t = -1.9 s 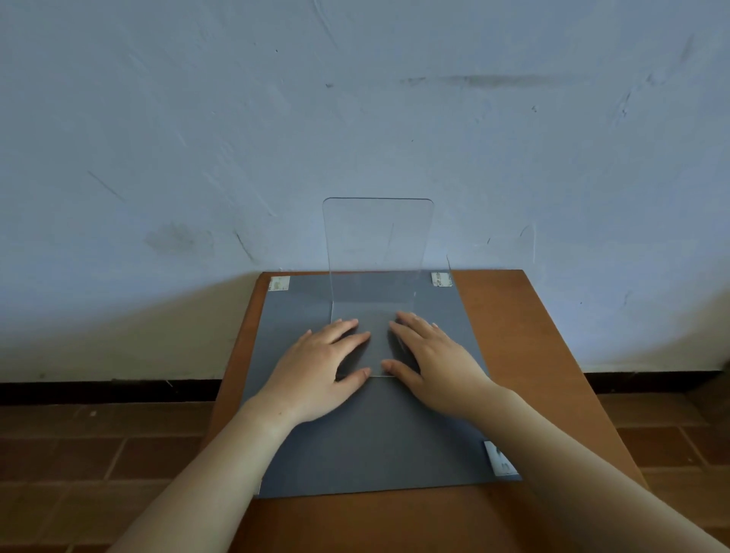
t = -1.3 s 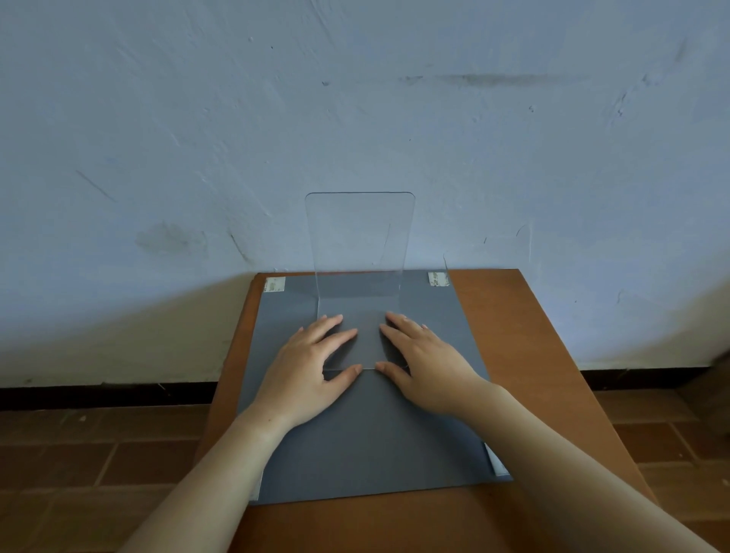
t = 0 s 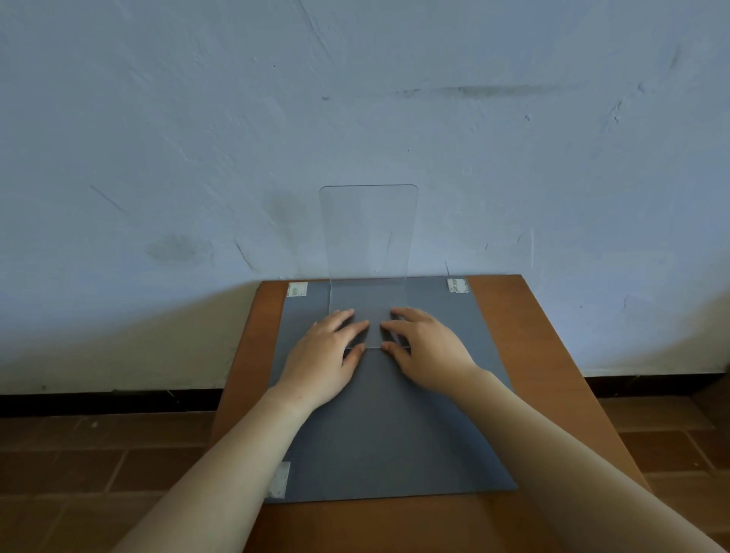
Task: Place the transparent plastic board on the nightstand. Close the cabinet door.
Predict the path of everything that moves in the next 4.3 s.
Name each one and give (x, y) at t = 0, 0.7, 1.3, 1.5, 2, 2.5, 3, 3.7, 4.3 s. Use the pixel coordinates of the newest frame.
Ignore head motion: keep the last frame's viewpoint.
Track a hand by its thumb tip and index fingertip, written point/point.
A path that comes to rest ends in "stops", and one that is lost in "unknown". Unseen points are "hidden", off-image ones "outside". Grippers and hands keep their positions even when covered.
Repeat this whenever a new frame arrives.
transparent plastic board: (368, 266) (367, 257) (366, 253) (365, 253) (370, 246) stops
left hand: (362, 341)/(367, 315) (365, 339)/(370, 319) (367, 338)/(367, 310) (367, 339)/(365, 308) (354, 326)/(349, 295) (357, 256)/(349, 231) unknown
right hand: (384, 338)/(382, 323) (384, 328)/(384, 310) (385, 330)/(389, 312) (387, 330)/(391, 313) (388, 324)/(391, 298) (399, 260)/(401, 230) unknown

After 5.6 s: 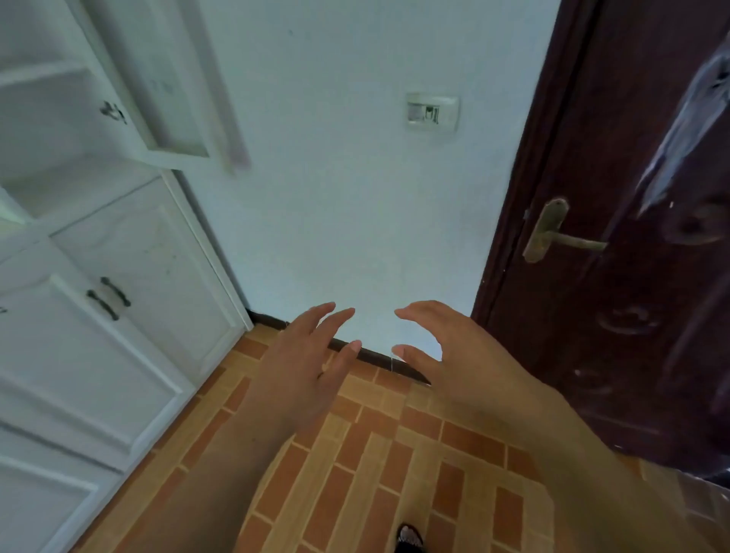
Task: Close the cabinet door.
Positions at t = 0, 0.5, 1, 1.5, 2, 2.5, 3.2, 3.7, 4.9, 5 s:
white-framed glass cabinet door: (154, 63) (154, 63) (154, 63) (154, 63) (154, 63) (154, 63) outside outside outside outside
left hand: (360, 340)/(354, 306) (290, 254)/(286, 241) (217, 186)/(217, 184) (190, 127)/(189, 121) (166, 56)/(152, 34) outside outside outside outside outside
right hand: (393, 344)/(390, 307) (319, 250)/(314, 235) (240, 182)/(240, 173) (205, 121)/(207, 107) (185, 42)/(181, 24) outside outside outside outside outside

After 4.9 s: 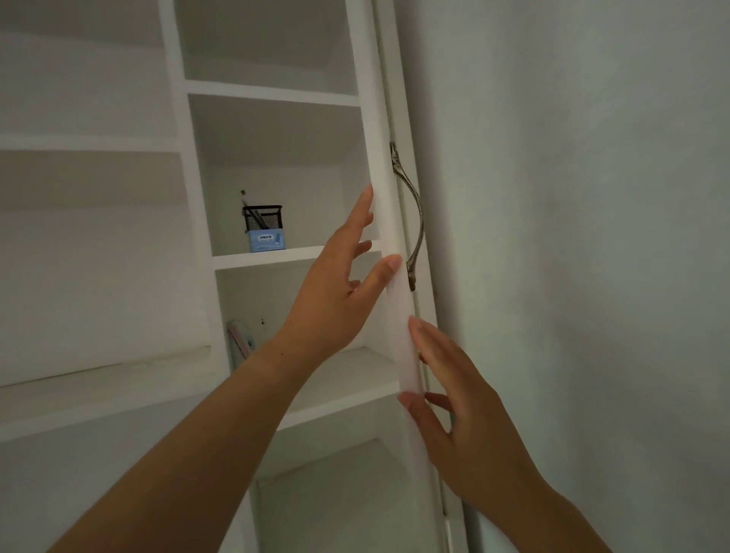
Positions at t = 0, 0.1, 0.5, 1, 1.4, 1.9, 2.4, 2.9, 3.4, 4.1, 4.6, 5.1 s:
white-framed glass cabinet door: (399, 279) (384, 283) (344, 290) (310, 285) (309, 275) (315, 270) (320, 275) stops
left hand: (400, 253)/(368, 182) (374, 257)/(344, 186) (294, 284)/(266, 212) (233, 305)/(207, 251) (219, 305)/(197, 257) (240, 335)/(215, 292) (254, 376)/(236, 327) (255, 388)/(242, 336) (262, 397)/(244, 337) (261, 410)/(243, 337) stops
right hand: (399, 392)/(413, 321) (371, 396)/(386, 322) (285, 399)/(296, 334) (251, 383)/(260, 324) (246, 360)/(249, 306) (247, 354)/(256, 303) (264, 380)/(264, 321) (282, 392)/(278, 328) (286, 392)/(284, 333) stops

